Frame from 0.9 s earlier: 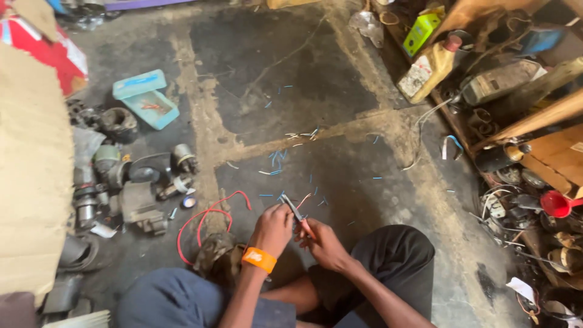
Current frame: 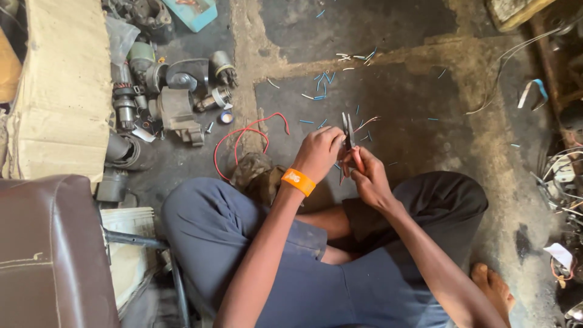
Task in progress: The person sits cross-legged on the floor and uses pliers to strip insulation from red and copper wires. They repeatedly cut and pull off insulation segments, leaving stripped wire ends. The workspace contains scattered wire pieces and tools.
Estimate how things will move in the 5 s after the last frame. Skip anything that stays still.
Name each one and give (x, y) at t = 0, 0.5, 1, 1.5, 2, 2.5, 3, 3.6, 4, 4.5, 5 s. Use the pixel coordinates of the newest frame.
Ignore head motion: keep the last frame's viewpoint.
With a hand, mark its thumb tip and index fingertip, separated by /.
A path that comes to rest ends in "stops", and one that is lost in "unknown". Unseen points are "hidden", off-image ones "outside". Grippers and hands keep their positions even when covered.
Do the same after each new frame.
red-handled pliers: (353, 146) (356, 142) (341, 153) (344, 140) (338, 152) (338, 147) (339, 148) (342, 146) (369, 145) (333, 153) (324, 150)
red insulated wire: (346, 138) (349, 135) (330, 190) (319, 197) (309, 204) (313, 196) (312, 193) (311, 187) (290, 174) (276, 129) (277, 123)
left hand: (341, 135)/(340, 137) (345, 137)/(344, 138) (352, 125)/(359, 125) (342, 134)/(335, 113) (334, 156)/(327, 152) (332, 149)/(324, 148) (331, 148)/(318, 155) (328, 149)/(303, 163) (285, 130)/(270, 143) (284, 130)/(282, 135) (299, 133)/(301, 141)
right hand: (352, 175)/(346, 162) (357, 170)/(354, 164) (347, 165)/(341, 170) (342, 166)/(339, 160) (346, 170)/(338, 167) (343, 171)/(338, 165) (343, 173)/(335, 164) (338, 158)/(334, 161) (358, 150)/(357, 152) (339, 165)/(327, 156) (327, 159)/(322, 160)

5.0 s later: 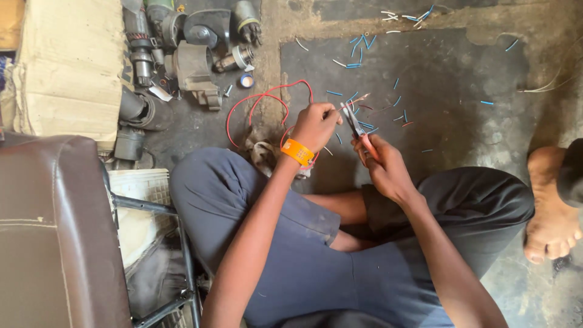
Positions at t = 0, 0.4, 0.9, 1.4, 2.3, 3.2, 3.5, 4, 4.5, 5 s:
red-handled pliers: (361, 136) (367, 129) (445, 116) (365, 124) (344, 143) (348, 147) (348, 147) (340, 147) (358, 144) (358, 128)
red insulated wire: (312, 98) (311, 101) (316, 96) (302, 89) (248, 91) (261, 96) (272, 96) (264, 95) (279, 95) (280, 99)
dirty grey rag: (266, 157) (266, 157) (266, 157) (266, 157) (266, 157) (289, 175) (273, 168) (296, 166) stops
left hand: (335, 113)/(336, 122) (341, 109)/(344, 114) (286, 100)/(283, 97) (355, 112)/(353, 101) (319, 58)/(320, 58) (325, 80)/(322, 79) (335, 92)/(332, 89) (329, 100)/(327, 98) (331, 104)/(332, 106) (349, 120)/(349, 121)
right hand: (363, 147)/(357, 148) (369, 139)/(362, 146) (425, 143)/(436, 127) (367, 150)/(364, 144) (296, 151)/(300, 131) (305, 188)/(300, 171) (301, 181)/(296, 167) (340, 158)/(357, 147) (362, 146)/(351, 156) (354, 144)/(356, 138)

